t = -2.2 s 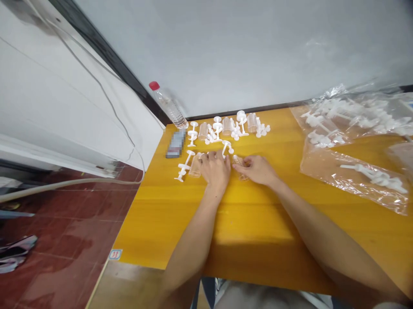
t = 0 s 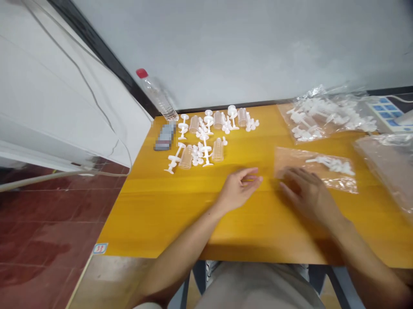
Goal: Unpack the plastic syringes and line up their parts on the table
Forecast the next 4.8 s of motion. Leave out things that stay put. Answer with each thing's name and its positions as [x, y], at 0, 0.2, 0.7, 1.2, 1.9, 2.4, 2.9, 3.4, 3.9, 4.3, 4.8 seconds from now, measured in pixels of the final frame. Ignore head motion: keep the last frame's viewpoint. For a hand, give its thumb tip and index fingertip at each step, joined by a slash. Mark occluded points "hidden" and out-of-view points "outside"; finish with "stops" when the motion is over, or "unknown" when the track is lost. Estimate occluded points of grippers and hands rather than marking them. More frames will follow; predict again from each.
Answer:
clear plastic bag: [315, 169] [289, 175] [273, 181] [277, 180] [283, 175] [280, 182] [283, 180] [287, 175] [307, 165] stops
bunch of small white nozzles: [332, 164] [301, 167] [290, 169] [288, 172] [275, 177] [277, 176] [279, 174] [269, 178] [250, 180] [246, 184] [246, 180]
left hand: [262, 181]/[261, 172] [269, 185]/[270, 178] [250, 193]/[247, 192] [257, 194]/[264, 193] [253, 192]/[260, 179] [269, 193]/[279, 181] [274, 190]/[283, 179] [268, 193]/[276, 185] [237, 193]/[248, 179] [233, 179]/[238, 176] [230, 148]/[230, 148]
right hand: [282, 188]/[280, 176] [275, 195]/[269, 182] [301, 174]/[303, 165] [305, 168]/[305, 165] [317, 158]/[317, 155] [302, 165]/[302, 166] [304, 167]/[302, 166] [322, 162]/[321, 157] [335, 161]/[343, 149] unknown

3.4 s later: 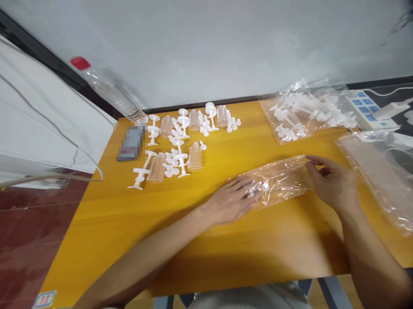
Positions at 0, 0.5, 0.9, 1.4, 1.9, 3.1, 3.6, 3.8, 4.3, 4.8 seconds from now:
clear plastic bag: [272, 183] [292, 177] stops
bunch of small white nozzles: [253, 189] [228, 199] [224, 204] [223, 200] [223, 200] [223, 200] [223, 200] [223, 200] [223, 197] [209, 156]
left hand: [253, 205]/[261, 194] [217, 210]/[228, 194] [213, 194]/[219, 189] [209, 155]/[208, 154] [221, 217]/[221, 206] [205, 173]/[207, 165] [213, 181]/[214, 179] [219, 165]/[221, 162] [221, 196]/[220, 189] [217, 191]/[221, 187]
right hand: [308, 165]/[306, 159] [321, 166]/[328, 152] unknown

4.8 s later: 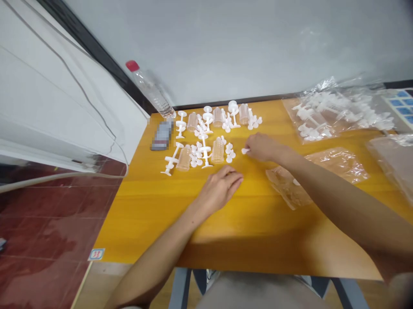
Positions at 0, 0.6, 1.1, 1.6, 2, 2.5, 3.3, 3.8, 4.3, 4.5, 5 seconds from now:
clear plastic bag: [319, 173] [319, 173] [318, 175] [312, 178] [314, 181] [312, 183] outside outside stops
small round white nozzle: [296, 182] [296, 182] [296, 182] [274, 172] [259, 165] [243, 159] stops
clear plastic bag: hidden hidden hidden hidden [316, 121] [316, 121] [316, 121] [314, 120] [308, 170] [329, 204] [286, 190]
clear syringe barrel: hidden hidden hidden hidden hidden hidden hidden hidden [316, 181] [337, 207] [303, 202]
white syringe plunger: hidden hidden hidden hidden hidden hidden hidden hidden [303, 165] [310, 192] [275, 193]
bunch of small white nozzles: hidden hidden hidden hidden hidden hidden [324, 132] [320, 133] [331, 203] [380, 239] [332, 200]
left hand: [240, 181]/[243, 179] [241, 168]/[243, 166] [242, 161]/[241, 160] unknown
right hand: [251, 149]/[253, 153] [247, 145]/[242, 140] [317, 173]/[315, 169] [295, 186]/[294, 180] [291, 199]/[293, 177] [309, 201]/[299, 195] [386, 175]/[393, 175] [383, 164]/[382, 163] [307, 178]/[314, 157] [331, 209]/[303, 181] [342, 169]/[307, 181]

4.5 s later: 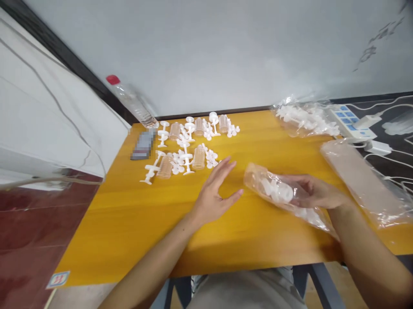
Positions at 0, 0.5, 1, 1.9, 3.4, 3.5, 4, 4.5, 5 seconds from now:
clear plastic bag: [284, 196] [253, 188] [252, 196] [265, 186] [278, 178] stops
clear syringe barrel: [294, 199] [270, 198] [267, 196] [228, 188] [289, 211] [273, 202] [237, 188] [232, 192] [231, 195]
white syringe plunger: [274, 189] [247, 192] [247, 199] [202, 191] [259, 208] [244, 203] [212, 191] [206, 194] [203, 195]
small white nozzle: hidden hidden hidden [245, 186] [242, 177] stops
bunch of small white nozzles: [314, 217] [285, 191] [268, 185] [284, 182] [291, 174] stops
left hand: [238, 190]/[237, 167] [218, 192]/[216, 199] [225, 209]/[224, 205] [187, 190]/[186, 191] [237, 208]/[236, 173] [238, 235]/[237, 185] [223, 186]/[224, 188] [217, 190]/[217, 186] [216, 195]/[216, 188]
right hand: [289, 201]/[270, 180] [298, 167]/[274, 180] [279, 186]/[283, 177] [299, 177]/[299, 173] [292, 188]/[284, 199] [278, 179]/[270, 192] [253, 170]/[246, 167] [255, 179]/[267, 198] [255, 183]/[269, 204]

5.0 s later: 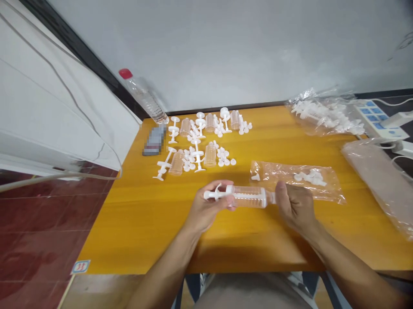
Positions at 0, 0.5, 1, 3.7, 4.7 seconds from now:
clear syringe barrel: [249, 197] [252, 198] [252, 197] [243, 178] [297, 119]
white syringe plunger: [219, 195] [222, 198] [222, 198] [210, 185] [246, 143]
small white nozzle: hidden [279, 198] [277, 197] [261, 108] [273, 106]
left hand: [234, 197]/[231, 188] [238, 206]/[232, 191] [237, 207]/[231, 191] [225, 185]/[221, 173] [256, 142]/[244, 131]
right hand: [277, 186]/[291, 209] [278, 186]/[295, 209] [276, 191]/[289, 211] [260, 106]/[265, 102] [302, 110]/[288, 123]

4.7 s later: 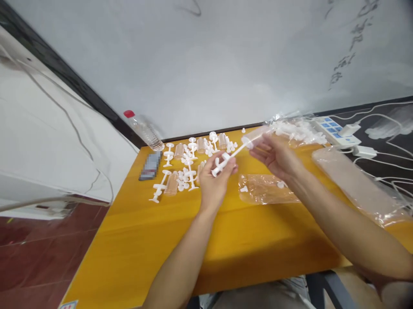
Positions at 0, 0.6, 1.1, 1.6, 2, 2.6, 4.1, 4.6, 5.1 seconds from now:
clear syringe barrel: [256, 139] [249, 139] [248, 136] stops
white syringe plunger: [227, 160] [240, 132] [240, 133] [238, 136] stops
small white nozzle: [244, 189] [244, 189] [244, 189] [244, 189] [244, 189] [247, 190] hidden [252, 134] [252, 134]
bunch of small white nozzles: [281, 184] [281, 184] [281, 184] [281, 184] [281, 184] [290, 183] [286, 174] [286, 183] [263, 196]
left hand: [232, 158]/[224, 150] [243, 139]/[245, 130] [242, 138]/[242, 136] [242, 132]/[239, 132] [238, 131]/[238, 129] [246, 194]/[246, 193] unknown
right hand: [263, 132]/[257, 141] [245, 132]/[252, 142] [246, 132]/[252, 141] [245, 130]/[251, 139] [249, 128]/[255, 136] [292, 189]/[294, 181] [283, 164]/[283, 157] [297, 183]/[300, 182] [299, 171]/[300, 166]

